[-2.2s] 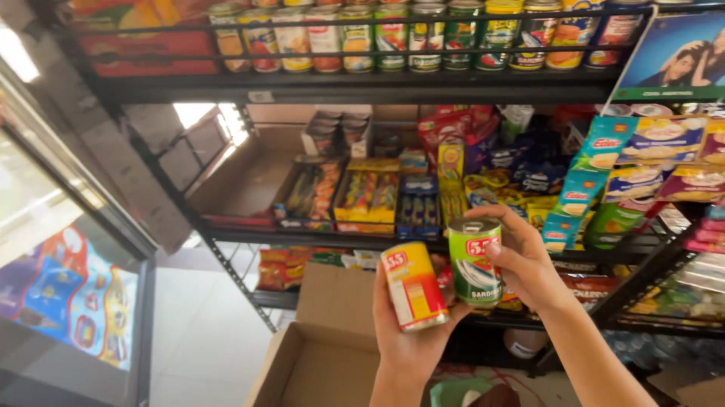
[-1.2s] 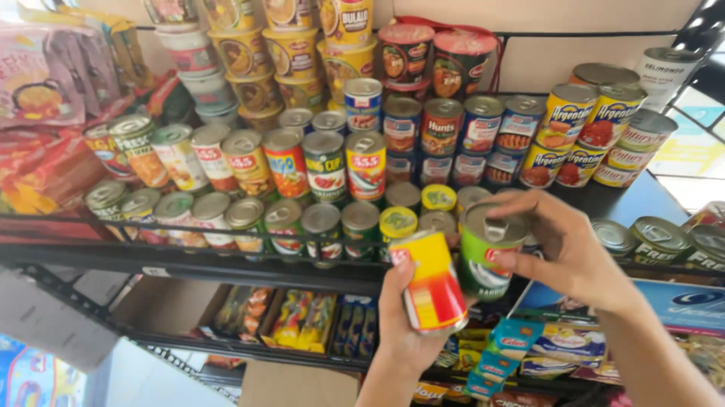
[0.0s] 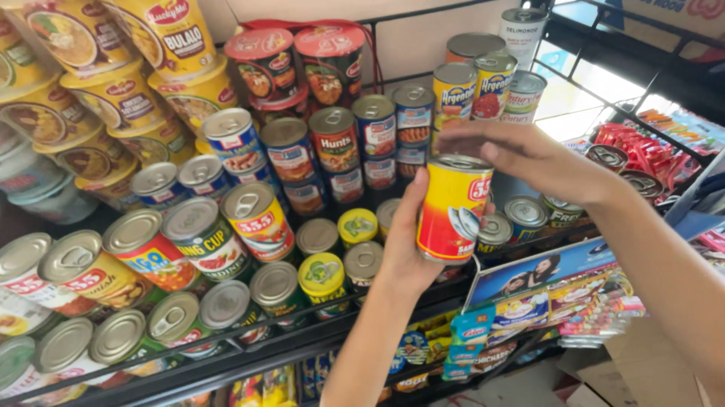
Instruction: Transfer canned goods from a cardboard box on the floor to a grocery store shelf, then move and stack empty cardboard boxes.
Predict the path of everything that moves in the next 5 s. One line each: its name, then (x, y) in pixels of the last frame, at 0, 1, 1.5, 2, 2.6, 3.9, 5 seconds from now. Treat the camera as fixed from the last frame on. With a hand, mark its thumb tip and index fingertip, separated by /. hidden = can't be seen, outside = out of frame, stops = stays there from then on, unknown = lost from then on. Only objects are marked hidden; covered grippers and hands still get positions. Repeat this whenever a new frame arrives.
yellow and red 555 sardines can: (453, 210) (391, 222) (499, 168) (505, 194) hidden hidden hidden
red Hunt's pork and beans can: hidden hidden (401, 295) (521, 293) hidden hidden hidden
left hand: (418, 173)/(468, 172) (383, 224)/(374, 192) (482, 233)/(461, 199) (528, 228)/(493, 185) (422, 282)/(413, 283) outside outside
right hand: (482, 149)/(449, 132) (397, 206)/(370, 165) (500, 176)/(492, 142) (504, 198)/(483, 177) (437, 239)/(432, 226) outside outside

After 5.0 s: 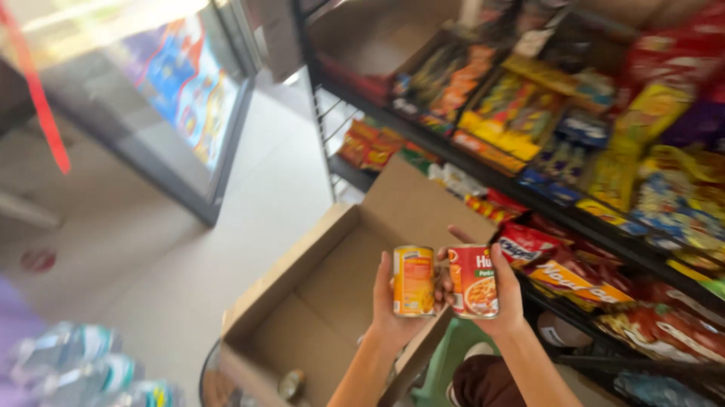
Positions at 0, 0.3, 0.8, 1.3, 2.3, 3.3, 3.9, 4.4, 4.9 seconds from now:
left hand: (384, 253)/(436, 268) (518, 206)/(555, 201) outside outside outside unknown
right hand: (500, 242)/(452, 228) (711, 213)/(623, 180) outside outside outside unknown

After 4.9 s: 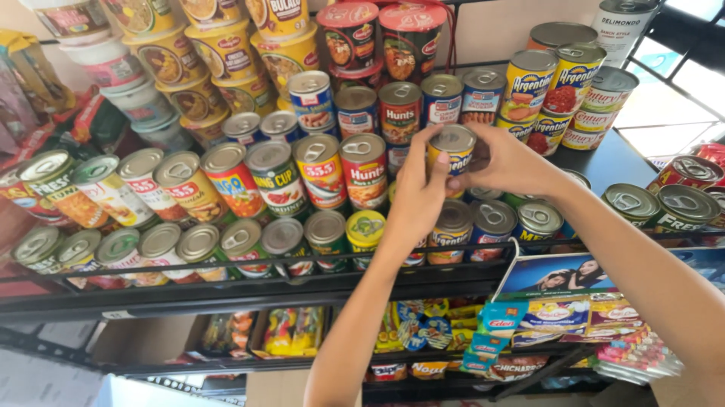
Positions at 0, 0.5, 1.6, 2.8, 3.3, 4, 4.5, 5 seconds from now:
left hand: (445, 154)/(440, 126) (443, 151)/(427, 117) outside outside outside outside (328, 346)/(356, 318) (309, 319)/(358, 287)
right hand: (452, 188)/(444, 147) (462, 180)/(450, 117) outside outside outside outside/(300, 380) (401, 289)/(366, 282) (409, 256)/(370, 252)

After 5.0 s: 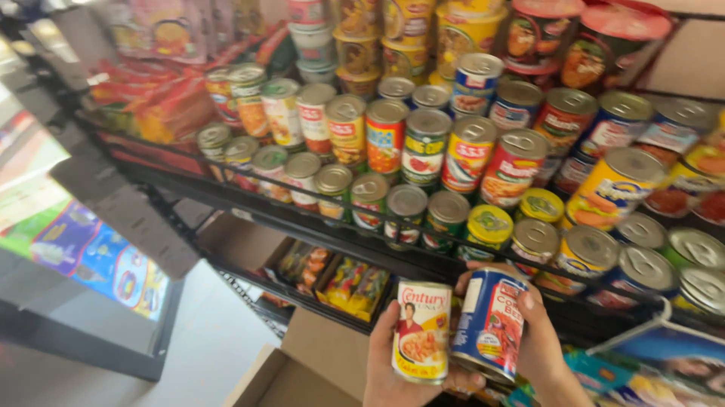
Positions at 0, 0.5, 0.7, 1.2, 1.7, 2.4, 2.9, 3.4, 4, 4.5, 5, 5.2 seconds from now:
left hand: (393, 304)/(450, 296) (452, 282)/(513, 298) (487, 279)/(541, 295) (503, 250)/(544, 252) (436, 237)/(470, 229) (445, 246)/(481, 236) (445, 235)/(475, 229) (461, 235)/(492, 227) (555, 207)/(572, 199) (575, 243)/(541, 170) (603, 236)/(594, 173) (658, 248)/(674, 191)
right hand: (526, 292)/(474, 268) (603, 310)/(547, 273) (656, 319)/(623, 280) (712, 212)/outside (694, 223)/(701, 163) (683, 226)/(685, 164) (619, 208)/(627, 145) (627, 193)/(641, 133) (582, 224)/(570, 165) (582, 208)/(563, 144) outside outside

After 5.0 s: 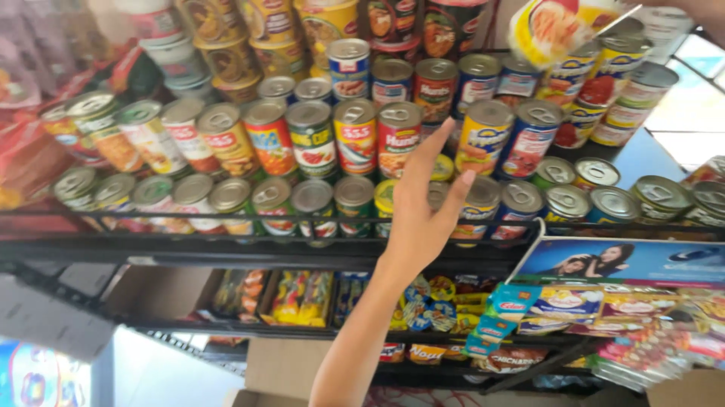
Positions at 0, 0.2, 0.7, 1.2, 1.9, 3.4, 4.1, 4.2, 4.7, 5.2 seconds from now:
left hand: (469, 175)/(447, 125) (509, 174)/(504, 124) (584, 165)/(594, 117) (640, 202)/(600, 192) (469, 260)/(440, 272) outside outside outside outside (329, 338)/(328, 318)
right hand: (563, 54)/(566, 20) (637, 60)/(670, 32) (653, 132)/(669, 103) (622, 168)/(612, 156) (484, 218)/(479, 215) outside outside outside (321, 401)/(317, 389) (380, 294)/(372, 278)

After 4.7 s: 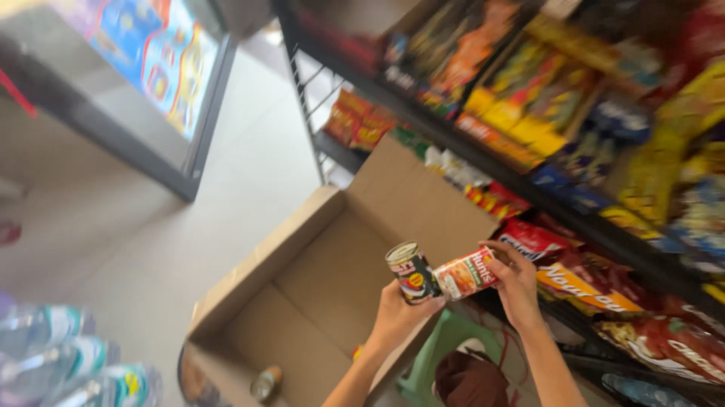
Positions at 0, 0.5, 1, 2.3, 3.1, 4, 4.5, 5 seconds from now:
left hand: (440, 302)/(431, 283) outside/(712, 138) outside unknown
right hand: (491, 261)/(484, 245) outside unknown

